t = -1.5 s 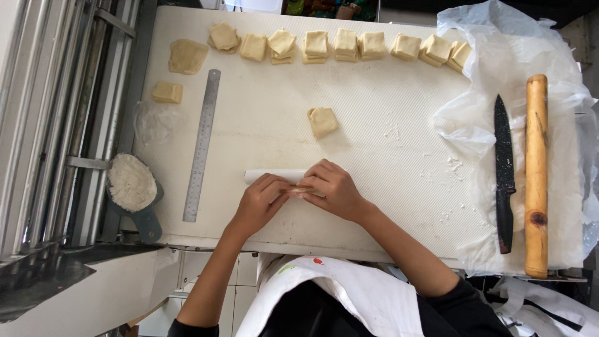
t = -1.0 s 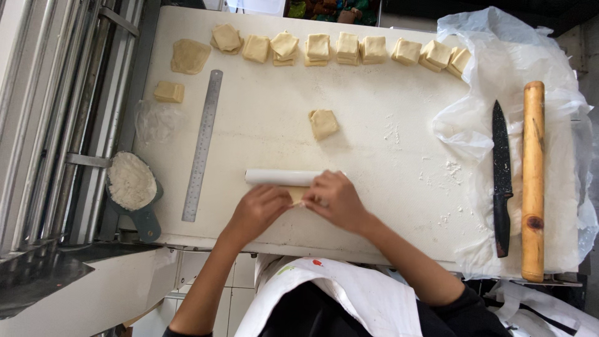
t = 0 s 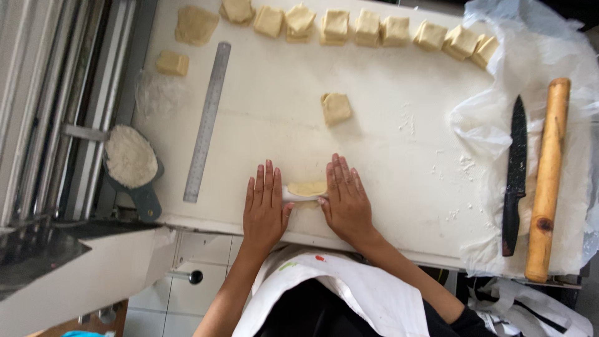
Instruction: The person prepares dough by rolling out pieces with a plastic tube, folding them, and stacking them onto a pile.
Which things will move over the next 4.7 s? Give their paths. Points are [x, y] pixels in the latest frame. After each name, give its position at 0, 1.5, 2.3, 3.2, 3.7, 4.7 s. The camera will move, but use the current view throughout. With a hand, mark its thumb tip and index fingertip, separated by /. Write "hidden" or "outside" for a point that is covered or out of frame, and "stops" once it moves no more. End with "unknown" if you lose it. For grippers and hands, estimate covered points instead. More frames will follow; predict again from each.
white plastic tube: [304, 193] [314, 195] [320, 204] [325, 263] [329, 254] [292, 189]
piece of pale dough: [306, 189] [320, 188] [320, 192] [236, 68] [189, 19] outside
uneven stack of dough squares: [237, 10] [237, 10] [237, 10] [237, 10] [237, 10] outside
left hand: [293, 201]/[276, 171] [310, 205]/[313, 187] [314, 190]/[314, 177] [239, 49]/[229, 45] outside/[166, 3] outside
right hand: [320, 199]/[331, 165] [343, 175]/[343, 152] [325, 214]/[322, 210] [315, 219]/[316, 194] [315, 218]/[317, 194] [235, 15]/outside

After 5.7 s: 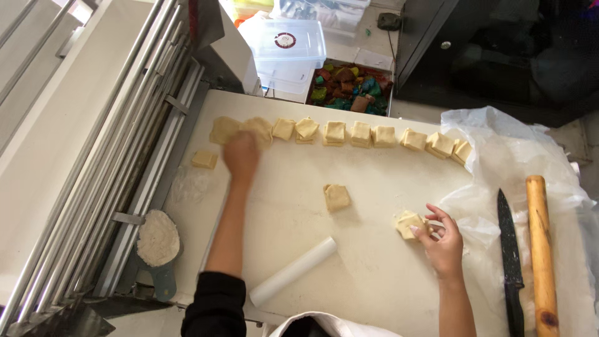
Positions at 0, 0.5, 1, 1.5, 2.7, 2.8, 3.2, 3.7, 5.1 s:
white plastic tube: [293, 271] [293, 271] [293, 271] [293, 271] [293, 271] [293, 271] [293, 271] [293, 271] [312, 275]
piece of pale dough: [257, 132] [257, 131] [257, 131] [253, 132] [251, 143] stops
piece of pale dough: [337, 196] [337, 196] [337, 196] [337, 196] [353, 286] [349, 289] [346, 286] [323, 249] [319, 270]
piece of pale dough: hidden hidden hidden hidden [357, 286] [353, 288] [359, 285] [387, 258] [385, 257]
left hand: [254, 135]/[252, 138] [265, 156]/[254, 136] [246, 126]/[234, 124] [261, 142]/[249, 133] [344, 287]/[350, 286] [342, 284]/[347, 287] [343, 287]/[346, 280] [307, 274]/[313, 259] [317, 292]/[300, 242]
right hand: [413, 228]/[427, 206] [421, 225]/[428, 209] [421, 223]/[427, 207] [413, 227]/[422, 210] [352, 309]/[369, 271] [357, 303]/[370, 270] [365, 281]/[359, 272] [390, 286]/[389, 273] [337, 280]/[337, 253]

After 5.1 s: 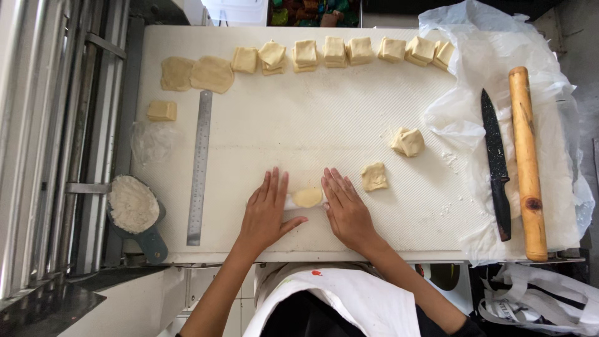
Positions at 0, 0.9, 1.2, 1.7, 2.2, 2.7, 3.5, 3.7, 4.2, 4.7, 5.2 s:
white plastic tube: [296, 200] [306, 234] [298, 212] [300, 188] [294, 170] [300, 195] [300, 180] [303, 205] [314, 222] [289, 156] [289, 156]
piece of pale dough: [307, 198] [302, 181] [302, 181] [302, 181] [302, 181] [302, 181] [302, 181] [302, 181] [312, 179] [341, 187] [333, 203]
left hand: [307, 218]/[283, 173] [284, 189]/[278, 176] [274, 197]/[274, 178] [287, 175]/[282, 145] [275, 149]/[267, 123] [293, 198]/[272, 168] [288, 171]/[275, 142] [312, 216]/[286, 177] [313, 154]/[301, 156] [347, 246]/[332, 220] [312, 201]/[317, 198]
right hand: [326, 204]/[324, 178] [327, 235]/[329, 221] [315, 217]/[321, 194] [312, 173]/[299, 150] [304, 142]/[296, 119] [325, 190]/[323, 161] [316, 163]/[315, 134] [329, 201]/[328, 173] [344, 227]/[336, 213] [388, 179]/[341, 175] [363, 212]/[340, 202]

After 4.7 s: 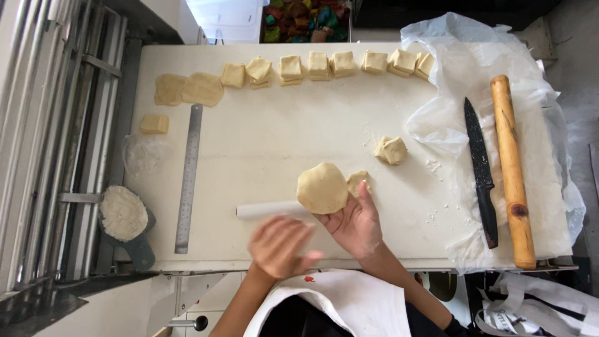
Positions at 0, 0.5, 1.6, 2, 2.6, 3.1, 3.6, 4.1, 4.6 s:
white plastic tube: [284, 209] [284, 209] [284, 209] [284, 209] [284, 209] [284, 209] [284, 209] [303, 171] [421, 213]
piece of pale dough: [322, 188] [313, 202] [181, 128] [279, 195] [260, 162] [173, 111] stops
piece of pale dough: [359, 183] [359, 183] [359, 183] [359, 183] [359, 183] [359, 183] [359, 183] [353, 191] [346, 200]
small rectangular dough block: [154, 124] [154, 124] [154, 124] [154, 124] [156, 137] [157, 148] [162, 149] stops
crumpled clear plastic wrap: [145, 154] [145, 154] [145, 154] [145, 154] [156, 158] [128, 163] [145, 167] stops
left hand: [322, 242]/[309, 216] [292, 200]/[298, 198] [180, 114]/[179, 118] [268, 190]/[271, 179] [174, 136]/[175, 127] [152, 163]/[128, 146] [100, 239]/[99, 229] [326, 211]/[320, 196] [342, 194]/[348, 165]
right hand: [367, 181]/[323, 178] [341, 211]/[321, 203] [329, 215]/[323, 204] [292, 204]/[292, 178] [256, 164]/[247, 149] [174, 103]/[166, 84] [172, 189]/[159, 166] [318, 157]/[337, 144] [401, 199]/[412, 191]

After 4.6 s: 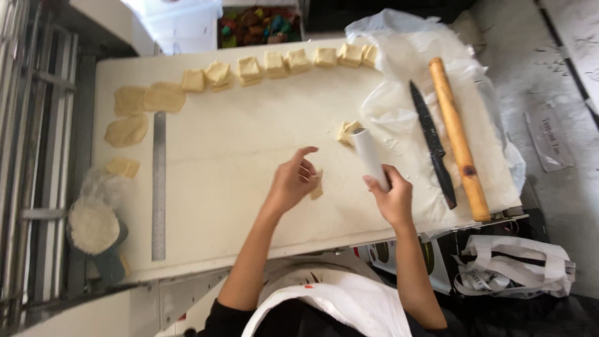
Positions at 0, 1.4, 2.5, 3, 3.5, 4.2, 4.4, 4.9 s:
white plastic tube: [373, 164] [307, 177] [315, 212] [281, 181] [277, 167] [276, 162] [275, 187] [279, 195]
piece of pale dough: [316, 184] [302, 187] [282, 178] [282, 178] [282, 178] [276, 170] [279, 176] [289, 177]
left hand: [312, 181]/[313, 153] [314, 212]/[279, 175] [255, 190]/[242, 180] [263, 175]/[255, 153] [257, 154]/[244, 138] [256, 154]/[241, 136] [268, 192]/[253, 168] [293, 174]/[275, 178]
right hand: [365, 177]/[374, 168] [313, 199]/[311, 166] [332, 221]/[326, 200] [294, 176]/[294, 158] [284, 147]/[279, 124] [279, 136]/[280, 114] [290, 180]/[289, 150] [308, 202]/[306, 182]

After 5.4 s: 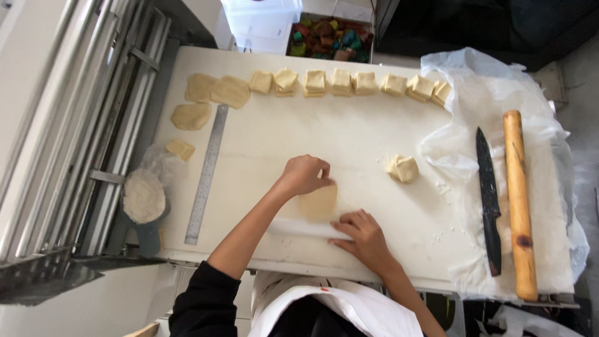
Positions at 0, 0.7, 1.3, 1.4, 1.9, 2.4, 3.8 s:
white plastic tube: [309, 228] [311, 229] [318, 233] [327, 230] [389, 222] [338, 200] [319, 194]
piece of pale dough: [318, 199] [222, 114] [230, 117] stops
piece of pale dough: hidden hidden [406, 168] [406, 168] [391, 169] [325, 211] [321, 197]
left hand: [333, 181]/[321, 177] [232, 135]/[220, 130] [374, 171]/[374, 149] [395, 179]/[399, 153] [390, 175]/[389, 162] [303, 189]/[294, 169] [303, 185]/[290, 167]
right hand: [331, 242]/[335, 223] [328, 243]/[333, 224] [319, 242]/[314, 220] [327, 241]/[324, 220] [389, 234]/[394, 214] [347, 214]/[346, 193] [330, 181]/[325, 154]

